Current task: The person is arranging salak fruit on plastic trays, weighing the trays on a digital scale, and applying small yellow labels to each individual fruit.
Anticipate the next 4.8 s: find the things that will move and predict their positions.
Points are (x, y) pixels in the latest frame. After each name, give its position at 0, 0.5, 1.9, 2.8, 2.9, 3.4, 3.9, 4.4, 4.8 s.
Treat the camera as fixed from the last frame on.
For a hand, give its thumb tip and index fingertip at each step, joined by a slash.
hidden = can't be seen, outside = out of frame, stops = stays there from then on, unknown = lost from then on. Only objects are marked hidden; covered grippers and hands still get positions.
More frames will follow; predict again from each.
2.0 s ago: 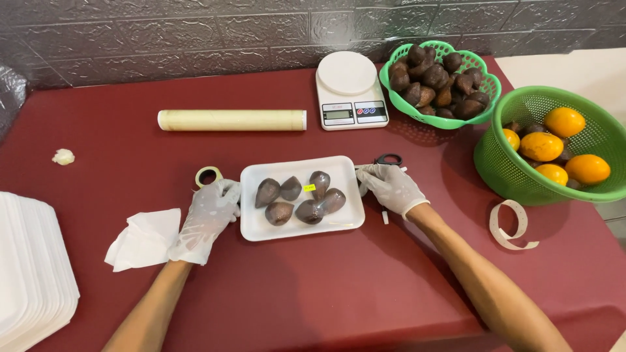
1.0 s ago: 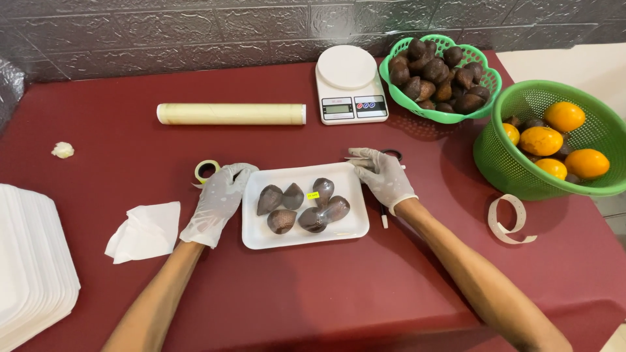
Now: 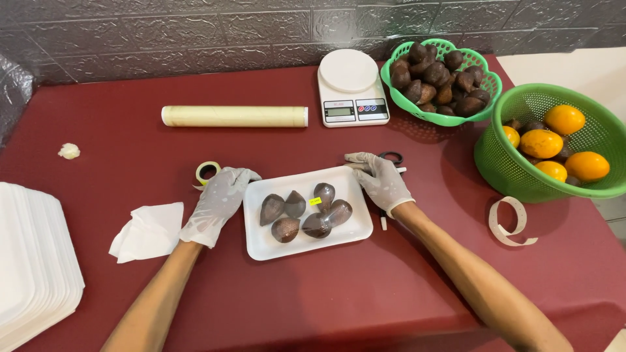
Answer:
wrapped white tray of salak fruit: (307, 212) (307, 212) (305, 202) (302, 207) (302, 208) (299, 216) (297, 220) (297, 228) (297, 231)
left hand: (251, 174)/(262, 176) (252, 185)/(251, 185) (240, 183)/(240, 189) (243, 191)/(246, 182) (245, 192)/(247, 182) (241, 216)/(242, 195) (242, 225)/(243, 195) (252, 196)/(255, 196) (266, 195)/(267, 189)
right hand: (353, 172)/(349, 157) (349, 171)/(346, 158) (356, 182)/(357, 160) (359, 182)/(353, 166) (361, 184)/(359, 169) (358, 190)/(357, 167) (351, 187)/(356, 163) (345, 184)/(349, 163) (344, 180)/(343, 165)

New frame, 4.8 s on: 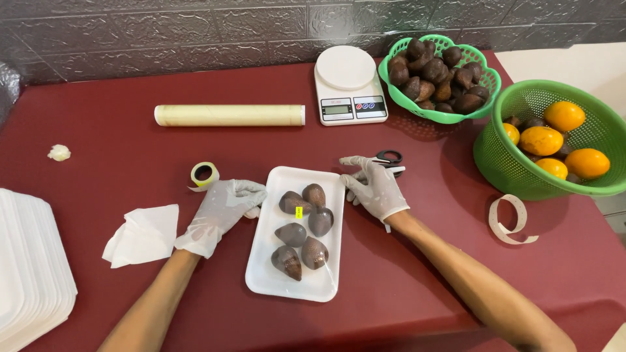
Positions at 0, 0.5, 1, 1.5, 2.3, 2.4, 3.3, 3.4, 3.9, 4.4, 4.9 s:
wrapped white tray of salak fruit: (296, 232) (302, 237) (306, 244) (298, 236) (291, 214) (294, 211) (296, 219) stops
left hand: (264, 196)/(265, 189) (264, 189)/(264, 178) (258, 183)/(260, 184) (250, 180)/(254, 172) (230, 184)/(235, 179) (232, 184)/(235, 181) (240, 175)/(242, 172) (242, 179)/(242, 175) (244, 179)/(242, 179) (236, 191)/(237, 190) (232, 198)/(234, 199)
right hand: (343, 179)/(342, 164) (338, 184)/(342, 165) (337, 184)/(340, 169) (333, 187)/(334, 171) (344, 202)/(341, 179) (349, 195)/(349, 177) (352, 189)/(350, 170) (353, 189)/(350, 171) (351, 189)/(351, 167) (349, 189)/(347, 161) (350, 192)/(351, 168)

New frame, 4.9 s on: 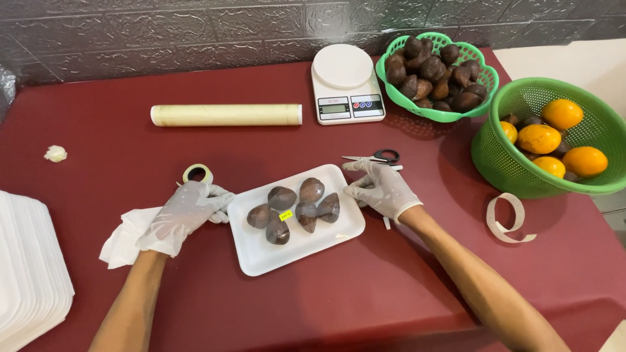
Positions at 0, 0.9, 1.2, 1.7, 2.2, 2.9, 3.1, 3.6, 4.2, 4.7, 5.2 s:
wrapped white tray of salak fruit: (295, 219) (295, 219) (294, 221) (293, 224) (290, 222) (289, 229) (290, 229) (304, 237) (304, 241) (307, 244) (311, 247)
left hand: (228, 197)/(230, 199) (225, 203)/(230, 204) (224, 208)/(230, 212) (220, 219)/(225, 228) (217, 235)/(223, 249) (222, 247)/(227, 257) (245, 212)/(249, 218) (262, 244)/(261, 252) (256, 191)/(260, 189) (258, 195)/(258, 193) (261, 201)/(259, 196)
right hand: (346, 192)/(347, 167) (349, 185)/(349, 168) (346, 192)/(345, 166) (349, 200)/(343, 171) (347, 192)/(350, 166) (350, 187)/(351, 167) (347, 193)/(349, 165) (333, 190)/(340, 158) (334, 190)/(341, 160) (332, 187)/(333, 163) (330, 175)/(331, 160)

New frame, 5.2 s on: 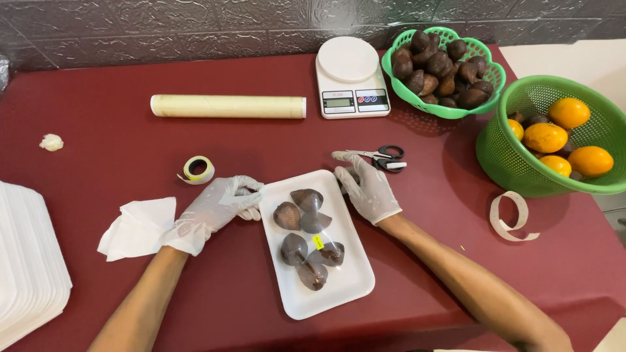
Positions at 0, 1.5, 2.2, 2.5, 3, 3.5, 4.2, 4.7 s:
wrapped white tray of salak fruit: (315, 242) (294, 219) (292, 217) stops
roll of cling film: (228, 107) (228, 107) (228, 107) (228, 107) (228, 107) (231, 106) (142, 126) (132, 125)
left hand: (264, 196)/(261, 190) (230, 190)/(227, 193) (229, 196)/(234, 198) (227, 195)/(234, 196) (219, 182)/(222, 181) (233, 135)/(231, 85) (175, 143)/(151, 92) (295, 273)/(317, 180)
right hand: (335, 170)/(335, 155) (337, 184)/(337, 179) (348, 206)/(343, 178) (359, 182)/(355, 168) (355, 168)/(352, 153) (347, 173)/(341, 162) (347, 173)/(344, 158) (354, 162)/(347, 152)

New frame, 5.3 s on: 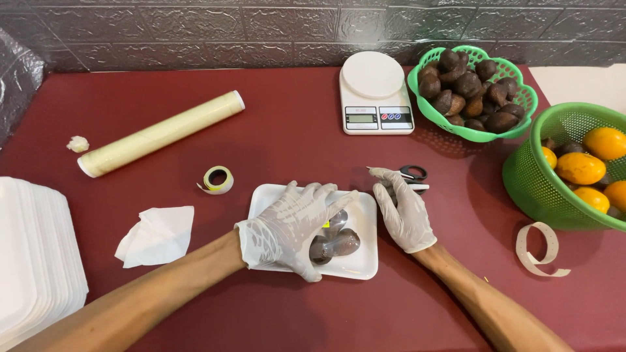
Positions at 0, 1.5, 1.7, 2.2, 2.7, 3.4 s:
wrapped white tray of salak fruit: (314, 231) (285, 76) (288, 77) (292, 80) stops
left hand: (316, 285)/(348, 196) (293, 105)/(316, 45) (292, 108)/(322, 50) (298, 112)/(319, 55) (285, 120)/(302, 40) (154, 161)/(145, 120)
right hand: (375, 185)/(371, 171) (368, 189)/(366, 178) (367, 190)/(365, 178) (367, 193)/(365, 179) (369, 194)/(366, 179) (380, 189)/(376, 183)

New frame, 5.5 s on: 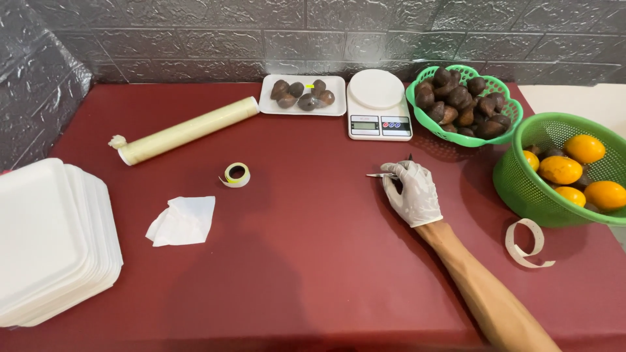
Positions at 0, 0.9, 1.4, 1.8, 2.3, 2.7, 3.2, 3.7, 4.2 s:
empty white foam tray: (31, 231) (31, 231) (31, 231) (31, 231) (31, 231) (31, 231) (2, 239) (124, 168) (292, 196)
right hand: (385, 179)/(382, 169) (389, 178)/(380, 174) (390, 178)/(386, 167) (369, 197)/(366, 176) (368, 197)/(366, 178) (376, 194)/(388, 168) (368, 197)/(379, 168) (364, 195)/(371, 169) (381, 184)/(387, 166)

